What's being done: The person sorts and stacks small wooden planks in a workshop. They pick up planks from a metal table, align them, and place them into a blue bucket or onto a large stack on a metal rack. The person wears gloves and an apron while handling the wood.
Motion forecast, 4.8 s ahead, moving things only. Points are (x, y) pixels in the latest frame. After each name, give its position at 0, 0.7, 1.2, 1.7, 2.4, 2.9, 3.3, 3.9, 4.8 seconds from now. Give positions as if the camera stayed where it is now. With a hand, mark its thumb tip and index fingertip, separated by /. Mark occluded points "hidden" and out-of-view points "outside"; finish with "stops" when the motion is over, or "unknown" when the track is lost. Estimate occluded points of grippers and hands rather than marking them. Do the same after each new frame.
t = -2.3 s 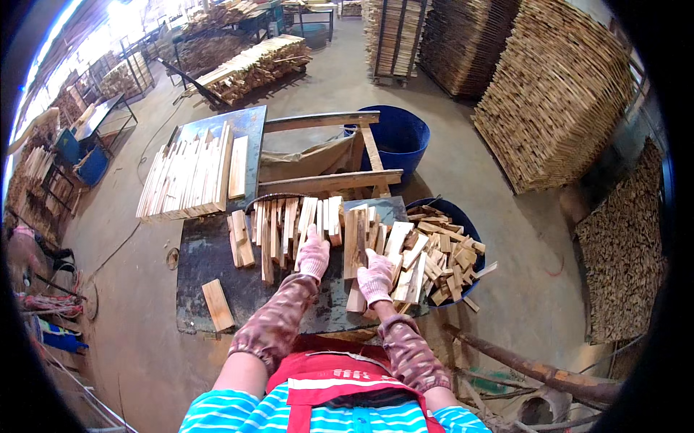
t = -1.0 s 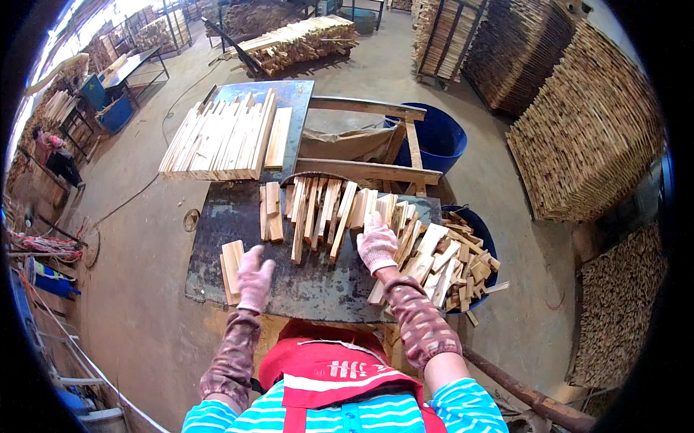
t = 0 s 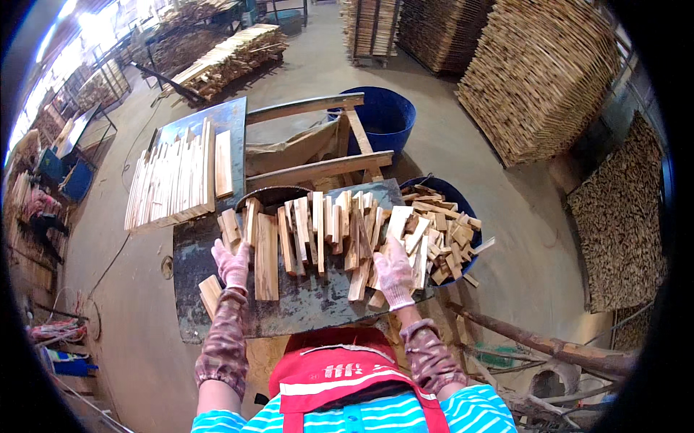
short wide wooden block: (213, 293) (213, 293) (213, 293) (213, 293) (213, 293) (213, 293) (213, 293) (213, 293) (231, 291)
bunch of wood offcuts: (323, 236) (338, 239) (369, 235) (439, 217) (447, 221) (444, 227) stops
left hand: (245, 245)/(216, 240) (257, 228)/(249, 222) (297, 230)/(294, 219) (411, 201)/(406, 194) (395, 255)/(392, 245) (317, 326)/(312, 316) (287, 369)/(277, 363) (264, 395)/(259, 390) (191, 344)/(193, 339)
right hand: (377, 254)/(393, 234) (400, 266)/(425, 251) (409, 267)/(422, 259) (454, 245)/(464, 241) (443, 248)/(452, 240) (439, 263)/(444, 259) (444, 226)/(450, 214) (399, 323)/(402, 323) (234, 317)/(240, 291)

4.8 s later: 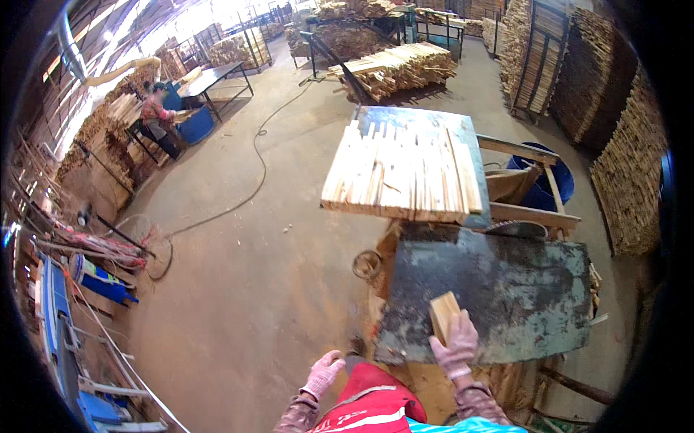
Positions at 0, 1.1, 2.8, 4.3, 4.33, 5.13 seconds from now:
short wide wooden block: (446, 314) (388, 202) (426, 182) (426, 182) (426, 182) (459, 119)
short flat wooden block: (438, 323) hidden (416, 229) hidden hidden (460, 93)
bundle of pale wooden planks: (399, 170) (399, 170) (423, 201) (428, 172) (427, 173) (419, 109)
left hand: (343, 361)/(340, 355) (306, 190)/(310, 188) (462, 177)/(469, 181) (461, 119)/(456, 140) (460, 117)/(455, 139) (392, 86)/(400, 103)
right hand: (435, 342)/(457, 315) (369, 196)/(385, 188) (365, 206)/(360, 207) (417, 208)/(423, 226) (418, 207)/(425, 225) (467, 128)/(465, 132)

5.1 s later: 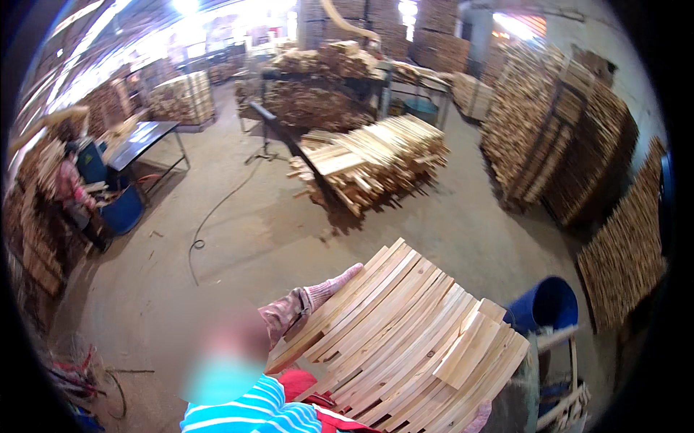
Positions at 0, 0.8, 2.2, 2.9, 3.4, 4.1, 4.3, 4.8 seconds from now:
short wide wooden block: (467, 350) (292, 202) (214, 114) (217, 93) (206, 86) (165, 100) (154, 105) (137, 125)
short flat wooden block: (486, 316) (279, 165) (207, 97) (212, 80) (198, 79) (159, 95) (149, 101) (130, 122)
bundle of pale wooden planks: (407, 341) (274, 206) (203, 111) (205, 94) (194, 94) (163, 104) (156, 107) (140, 127)
left hand: (360, 268)/(370, 291) (198, 221)/(218, 220) (172, 131)/(180, 132) (183, 104)/(190, 106) (178, 108)/(184, 107) (151, 117)/(152, 118) (148, 116)/(148, 117) (137, 134)/(138, 136)
right hand: (477, 382)/(469, 371) (339, 202)/(333, 199) (233, 106)/(235, 110) (232, 95)/(233, 96) (218, 84)/(217, 91) (175, 95)/(174, 101) (163, 103)/(163, 108) (143, 125)/(144, 129)

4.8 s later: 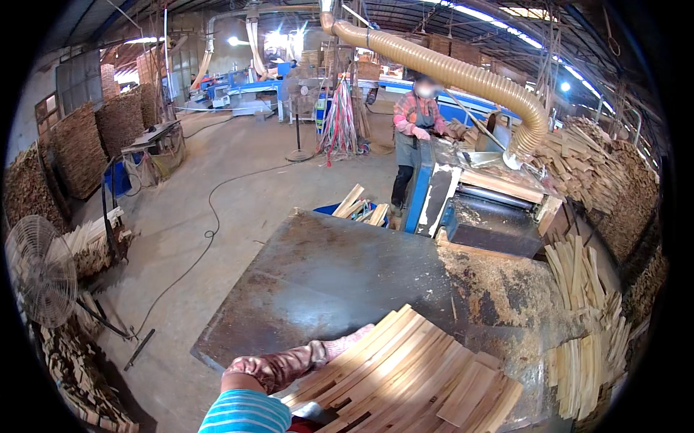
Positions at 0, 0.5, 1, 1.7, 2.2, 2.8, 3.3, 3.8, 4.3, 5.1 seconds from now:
short wide wooden block: (467, 395) (501, 328) (512, 322) stops
short flat wooden block: (486, 362) (503, 304) (501, 311) stops
bundle of pale wooden planks: (407, 379) (471, 341) (479, 336) (482, 340) (485, 346) stops
left hand: (375, 337)/(380, 341) (411, 315)/(421, 324) (424, 330)/(430, 338) (439, 356)/(420, 352) (437, 365)/(422, 361) (439, 369)/(421, 365) (437, 367)/(420, 364) (432, 367)/(417, 363) (436, 368)/(418, 364) (427, 366)/(420, 365)
right hand: (477, 432)/(468, 428) (516, 361)/(508, 359) (523, 340)/(518, 340) (520, 370)/(523, 367) unknown

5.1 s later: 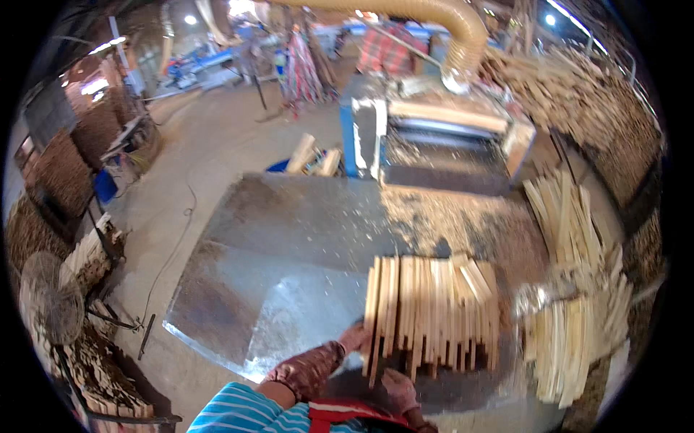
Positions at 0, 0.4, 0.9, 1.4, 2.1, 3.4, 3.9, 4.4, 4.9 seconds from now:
plain wooden plank: (369, 303) (361, 304) (338, 305) (292, 312) (270, 329) (271, 332) (275, 336) (273, 347) (286, 336)
wooden plank with dark knots: (375, 301) (375, 301) (375, 301) (375, 301) (375, 301) (375, 301) (375, 301) (345, 314) (338, 323)
long tapered wooden plank: (383, 314) (383, 314) (383, 314) (369, 323) (355, 311) (361, 316) (342, 317) (309, 324) (309, 324)
left hand: (370, 329)/(368, 326) (358, 329)/(358, 327) (333, 324)/(338, 324) (297, 325)/(303, 324) (281, 349)/(286, 345) (268, 348)/(293, 339) (274, 346)/(297, 340) (272, 365)/(281, 357) (287, 351)/(297, 342)
right hand: (382, 377)/(384, 370) (377, 380)/(379, 373) (377, 378)/(382, 369) (370, 384)/(376, 379) (328, 358)/(334, 340) (365, 374)/(382, 349) (334, 378)/(347, 358) (333, 362)/(355, 340) (367, 353)/(344, 335)

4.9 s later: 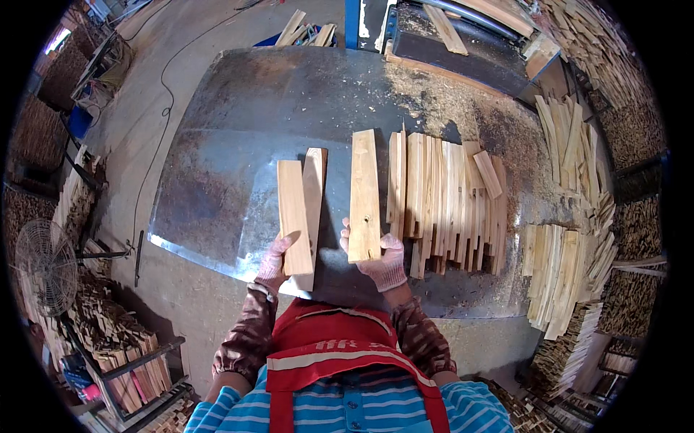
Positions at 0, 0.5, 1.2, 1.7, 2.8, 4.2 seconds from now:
plain wooden plank: (294, 216) (308, 202) (422, 194) (502, 197) (514, 238) (515, 220)
wooden plank with dark knots: (364, 196) (326, 182) (491, 182) (551, 194) (606, 262) (606, 275)
left hand: (289, 239)/(298, 227) (319, 217)/(331, 195) (419, 225)/(425, 195) (499, 212)/(496, 205) (511, 256)/(508, 251) (512, 238)/(508, 234)
right hand: (382, 241)/(355, 217) (350, 241)/(352, 217) (450, 247)/(452, 232) (532, 245)/(535, 234) (553, 305)/(545, 289) (572, 304)/(581, 305)

